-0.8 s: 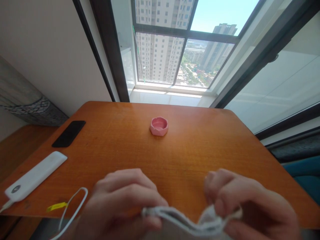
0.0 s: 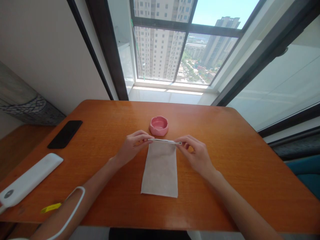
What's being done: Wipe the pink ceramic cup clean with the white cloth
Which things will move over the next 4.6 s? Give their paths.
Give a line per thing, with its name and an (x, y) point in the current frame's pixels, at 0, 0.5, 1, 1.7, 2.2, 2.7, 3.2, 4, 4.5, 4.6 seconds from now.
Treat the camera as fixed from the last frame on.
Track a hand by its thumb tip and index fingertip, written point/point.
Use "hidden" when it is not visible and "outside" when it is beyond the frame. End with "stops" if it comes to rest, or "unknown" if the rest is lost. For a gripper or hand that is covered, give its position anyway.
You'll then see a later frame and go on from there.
white cloth: (161, 167) (161, 174) (162, 175) (161, 176) (157, 160) stops
left hand: (151, 142)/(153, 141) (139, 186)/(146, 184) (146, 180)/(153, 172) (157, 167)/(159, 149) (151, 147)/(153, 134) (141, 125)/(141, 118) stops
right hand: (178, 144)/(175, 145) (181, 194)/(172, 191) (180, 189)/(168, 178) (162, 167)/(162, 149) (161, 150)/(162, 135) (173, 126)/(174, 119) stops

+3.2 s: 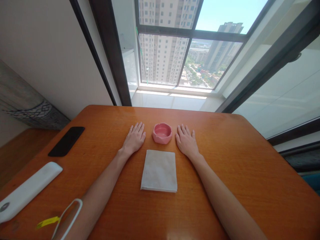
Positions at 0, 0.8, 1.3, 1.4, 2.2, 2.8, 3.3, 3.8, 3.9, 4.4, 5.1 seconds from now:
white cloth: (159, 171) (159, 171) (159, 171) (159, 171) (159, 171) (159, 171) (159, 171) (159, 171) (160, 170) (192, 162) (236, 157)
pink ceramic cup: (162, 133) (162, 133) (162, 133) (162, 133) (162, 134) (211, 126) (221, 131) stops

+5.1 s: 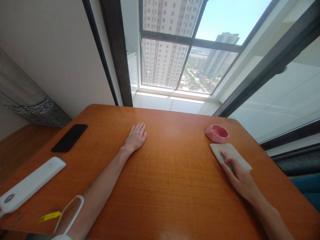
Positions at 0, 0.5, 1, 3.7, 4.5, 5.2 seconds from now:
left hand: (146, 133)/(145, 126) (146, 133)/(145, 126) (146, 133)/(145, 126) (164, 191)/(173, 198) (140, 132)/(141, 136) (140, 132)/(141, 136)
right hand: (222, 165)/(224, 166) (222, 151)/(231, 147) (181, 139)/(183, 131) (173, 136)/(175, 129) (173, 136)/(176, 129) (217, 132)/(210, 130)

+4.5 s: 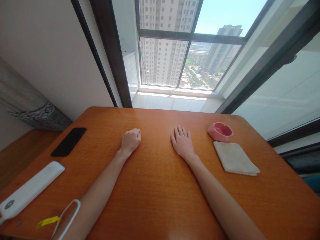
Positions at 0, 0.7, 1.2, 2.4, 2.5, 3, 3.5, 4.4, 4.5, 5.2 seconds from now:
white cloth: (235, 158) (235, 158) (235, 158) (235, 158) (235, 158) (237, 158) (166, 186) (157, 181) stops
pink ceramic cup: (221, 132) (221, 132) (220, 131) (160, 144) stops
right hand: (173, 136)/(175, 128) (219, 130)/(211, 128) (211, 132)/(214, 131) (158, 153)/(156, 156) (156, 153)/(154, 155) (210, 149)/(224, 142) (162, 200)/(151, 183) (177, 135)/(176, 128) stops

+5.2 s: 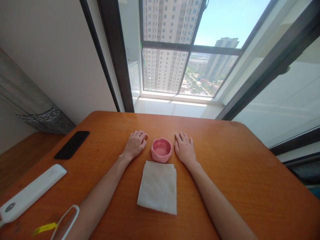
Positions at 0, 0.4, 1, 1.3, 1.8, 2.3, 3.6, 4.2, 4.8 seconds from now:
white cloth: (158, 187) (158, 187) (158, 187) (158, 187) (158, 187) (158, 187) (160, 146) (159, 151) (166, 148)
pink ceramic cup: (162, 150) (162, 150) (162, 150) (162, 150) (162, 150) (162, 150) hidden (160, 145) (153, 145)
left hand: (144, 140)/(147, 139) (144, 140)/(147, 139) (144, 140)/(147, 139) (144, 140)/(147, 139) (144, 140)/(147, 139) (144, 140)/(147, 139) (163, 162)/(163, 139) (162, 162)/(160, 133) (151, 146)/(150, 132)
right hand: (177, 141)/(176, 135) (177, 141)/(176, 135) (177, 141)/(176, 135) (177, 141)/(176, 135) (177, 141)/(176, 135) (177, 142)/(176, 136) (164, 160)/(161, 152) (154, 153)/(157, 158) (160, 136)/(159, 145)

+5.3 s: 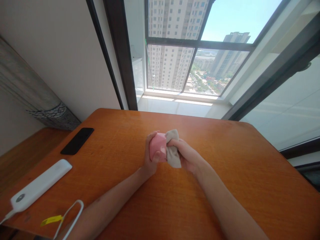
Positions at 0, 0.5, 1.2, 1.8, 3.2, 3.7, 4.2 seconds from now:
white cloth: (173, 149) (170, 151) (166, 151) (170, 151) (170, 151) (171, 156) (174, 159)
pink ceramic cup: (158, 147) (156, 148) (155, 146) (156, 147) (156, 149) (157, 152) (159, 156)
left hand: (157, 151)/(155, 135) (153, 151)/(153, 134) (151, 147)/(152, 134) (152, 148)/(154, 134) (153, 156)/(152, 136) (152, 162)/(153, 139) (155, 167)/(157, 142)
right hand: (166, 146)/(164, 146) (165, 150)/(164, 150) (162, 156)/(166, 160) (164, 148)/(163, 149) (162, 153)/(166, 155) (165, 159)/(172, 161) (164, 161)/(174, 165)

